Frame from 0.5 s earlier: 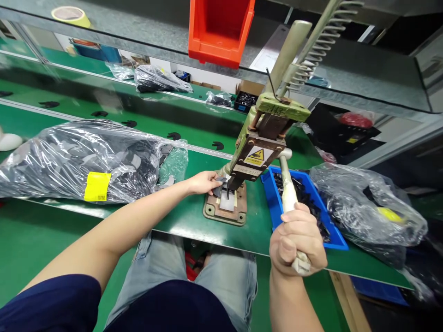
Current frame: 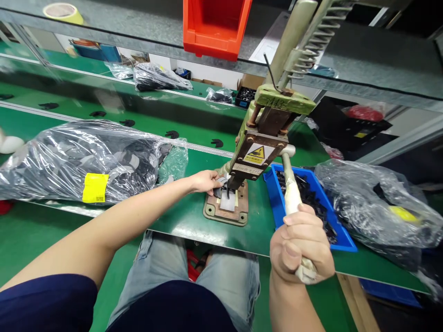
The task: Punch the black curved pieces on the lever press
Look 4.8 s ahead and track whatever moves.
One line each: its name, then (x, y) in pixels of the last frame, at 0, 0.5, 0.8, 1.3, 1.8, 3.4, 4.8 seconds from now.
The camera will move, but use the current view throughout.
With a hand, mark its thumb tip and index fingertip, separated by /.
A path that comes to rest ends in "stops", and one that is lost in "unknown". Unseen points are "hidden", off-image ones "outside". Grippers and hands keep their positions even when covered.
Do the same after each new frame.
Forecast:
tape-wrapped press lever: (293, 200) (359, 197) (413, 156) stops
black curved piece: (221, 184) (221, 189) (204, 197) (211, 216) (218, 231) hidden hidden
thin black strip: (228, 192) (228, 191) (212, 203) (216, 227) (226, 238) hidden hidden
left hand: (227, 187)/(219, 184) (228, 185)/(218, 184) (214, 194)/(202, 196) (210, 216)/(201, 212) (224, 224)/(207, 222) (204, 207)/(199, 211) (219, 241)/(220, 222)
right hand: (294, 240)/(288, 249) (359, 215)/(395, 190) (247, 205)/(252, 191) (218, 226)/(215, 224) (225, 236)/(222, 233) (313, 147)/(319, 144) unknown

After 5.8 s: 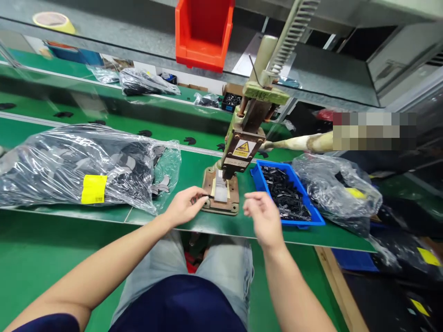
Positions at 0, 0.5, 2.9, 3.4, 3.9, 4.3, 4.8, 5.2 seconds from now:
tape-wrapped press lever: (329, 142) (339, 142) hidden hidden (266, 179) (272, 181) stops
thin black strip: (206, 196) (222, 183) hidden hidden hidden (221, 184) stops
black curved piece: hidden hidden (193, 176) (207, 179) (203, 181) (215, 182) stops
left hand: (206, 199)/(208, 196) (218, 184)/(219, 185) (191, 177)/(193, 173) (211, 187)/(206, 176) (209, 179)/(202, 183) (220, 179)/(211, 183) (221, 182)/(214, 183) (224, 183)/(220, 182)
right hand: (249, 199)/(247, 197) (418, 126)/(337, 131) unknown

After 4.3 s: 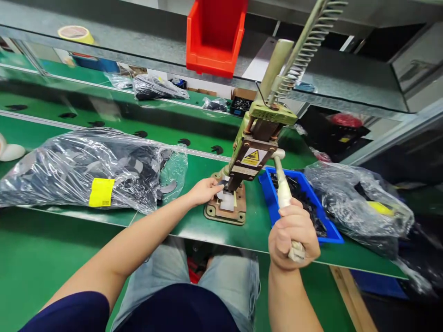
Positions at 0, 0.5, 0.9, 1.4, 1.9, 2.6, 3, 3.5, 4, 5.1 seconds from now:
black curved piece: (169, 188) (169, 188) (169, 188) (175, 188) (182, 188) (205, 186) (220, 188) stops
left hand: (226, 187)/(217, 190) (227, 189)/(220, 190) (231, 191)/(226, 190) (183, 178)/(183, 175) (179, 192)/(182, 185) (209, 187)/(204, 187) (227, 187)/(218, 188) stops

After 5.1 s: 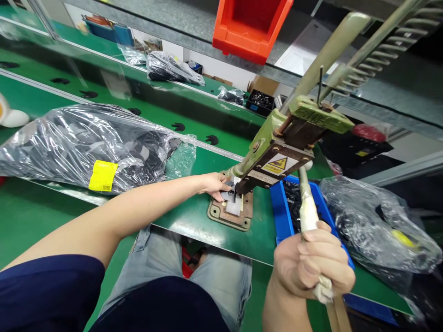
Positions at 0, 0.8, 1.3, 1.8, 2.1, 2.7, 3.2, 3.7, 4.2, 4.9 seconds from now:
tape-wrapped press lever: (309, 217) outside stops
thin black strip: (235, 195) (228, 221) (230, 230) (235, 241) (231, 245) (235, 238) hidden hidden hidden hidden
black curved piece: (227, 190) (214, 222) (225, 226) (228, 245) (226, 249) (233, 246) hidden hidden hidden hidden
left hand: (234, 191)/(228, 188) (226, 216)/(213, 217) (227, 232)/(212, 235) (237, 240)/(224, 229) (233, 249)/(226, 244) (230, 241)/(223, 239) (206, 215)/(202, 217) (205, 215)/(202, 218) (206, 219)/(202, 219) (217, 237)/(218, 228)
right hand: (313, 258)/(309, 268) (225, 228)/(225, 221) (226, 236)/(226, 235) (235, 253)/(232, 248) (236, 254)/(232, 250) (248, 247)/(245, 247) (311, 174)/(311, 175) unknown

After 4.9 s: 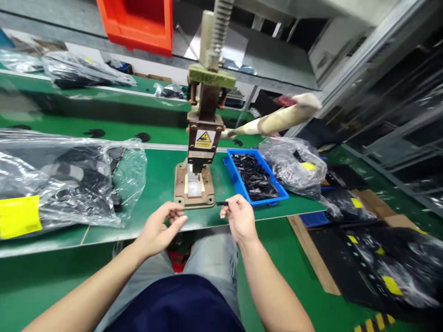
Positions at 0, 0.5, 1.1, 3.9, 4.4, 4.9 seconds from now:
tape-wrapped press lever: (273, 122) (273, 122) (273, 122) (238, 165) stops
thin black strip: (222, 203) (195, 222) (185, 179) hidden hidden hidden
bunch of black curved pieces: hidden hidden hidden hidden (101, 169) (123, 180)
left hand: (182, 216)/(182, 210) (191, 229)/(194, 218) (180, 181)/(183, 180) unknown
right hand: (230, 197)/(229, 203) (203, 213)/(204, 219) (274, 160)/(278, 132) (231, 192)/(235, 198) stops

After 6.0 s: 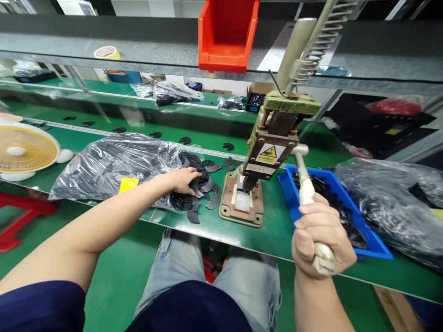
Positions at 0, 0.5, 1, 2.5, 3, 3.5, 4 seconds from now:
black curved piece: (230, 163) (232, 162) (227, 167) (232, 203) (230, 196) (240, 187) (240, 187)
left hand: (193, 196)/(202, 174) (225, 168)/(234, 158) (218, 173)/(223, 172) (235, 206)/(225, 203) (234, 193)/(227, 198) (245, 190)/(240, 191) (245, 192)/(242, 191)

